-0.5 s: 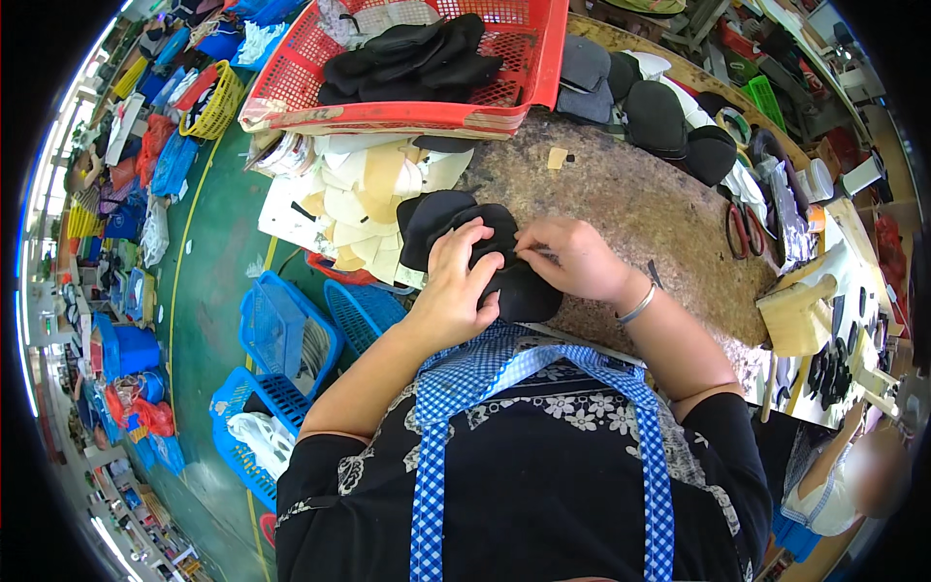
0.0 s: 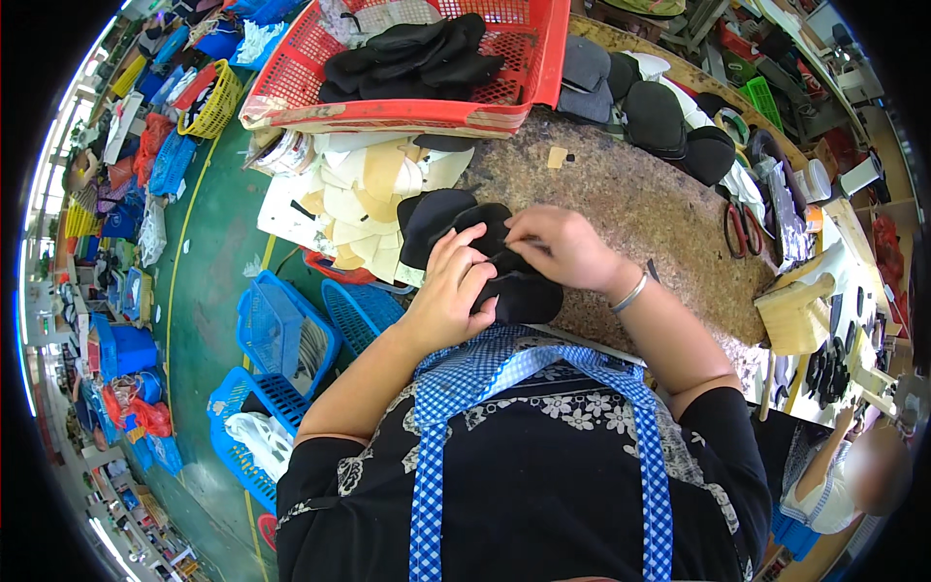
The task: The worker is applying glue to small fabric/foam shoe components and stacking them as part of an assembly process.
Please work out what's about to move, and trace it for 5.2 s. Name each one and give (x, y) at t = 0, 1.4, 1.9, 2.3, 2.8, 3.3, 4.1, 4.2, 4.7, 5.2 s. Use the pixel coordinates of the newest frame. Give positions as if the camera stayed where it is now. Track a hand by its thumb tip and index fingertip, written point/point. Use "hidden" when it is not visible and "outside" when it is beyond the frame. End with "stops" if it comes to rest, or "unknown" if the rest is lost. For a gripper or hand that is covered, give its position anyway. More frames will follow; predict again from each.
bunch of black fabric shoe pieces: (509, 271) (519, 294) (446, 54) (446, 54) (446, 54) (446, 54) (446, 54) (446, 54) hidden hidden
small stack of black shoe pads: (429, 221) (429, 221) (429, 221) (487, 231) (529, 257) (533, 258) (535, 262) (514, 196) (430, 30) (430, 30)
thin metal hand tool: (532, 242) (614, 192) (657, 219) (671, 241) (573, 273) (609, 254) (661, 190) (658, 195) hidden hidden
stack of black rounded fabric pieces: (656, 116) (656, 116) (656, 116) (656, 116) (656, 116) (656, 116) (656, 116) (656, 116) (656, 114) (636, 172)
left hand: (488, 299)/(493, 274) (496, 314)/(492, 278) (406, 113)/(338, 80) (475, 277)/(486, 230) (528, 292)/(522, 275) (515, 294)/(525, 282) (522, 270)/(508, 252) (511, 207)/(481, 177) (554, 165)/(556, 123) (603, 186)/(600, 171)
right hand: (525, 245)/(523, 237) (586, 182)/(579, 180) (640, 199)/(634, 201) (649, 225)/(645, 225) (565, 282)/(565, 274) (586, 246)/(585, 246) (635, 207)/(635, 221) (642, 216)/(655, 223) (649, 137)/(675, 130) (641, 181)/(642, 170)

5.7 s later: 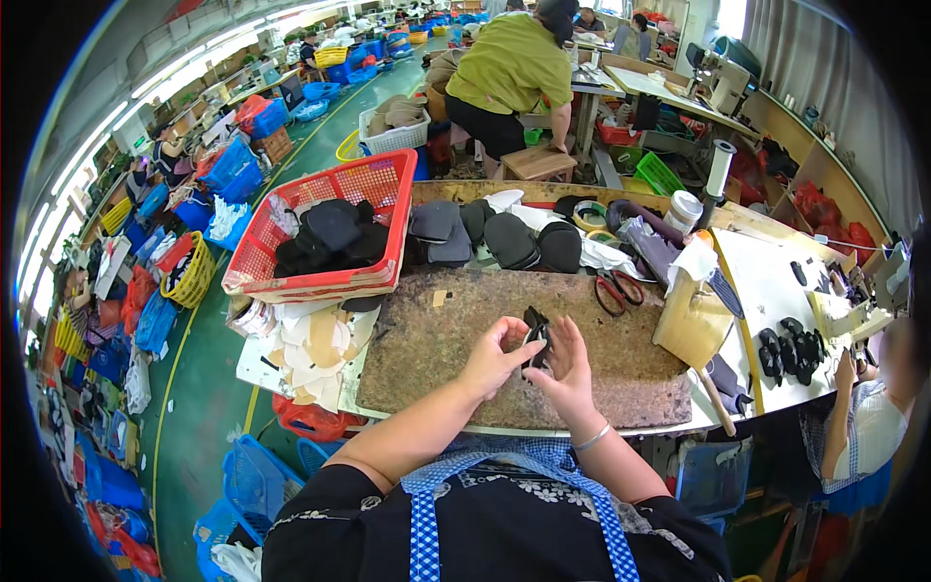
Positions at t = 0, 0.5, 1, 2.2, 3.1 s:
stack of black rounded fabric pieces: (537, 339) (616, 339) (516, 386) (431, 418) (513, 390)
left hand: (540, 343)/(531, 331) (465, 278)/(462, 266) (497, 365)/(496, 345) (436, 392)/(456, 392) (513, 351)/(513, 356)
right hand: (532, 367)/(554, 322) (614, 346)/(618, 335) (545, 378)/(569, 346) (449, 422)/(455, 404) (516, 412)/(506, 400)

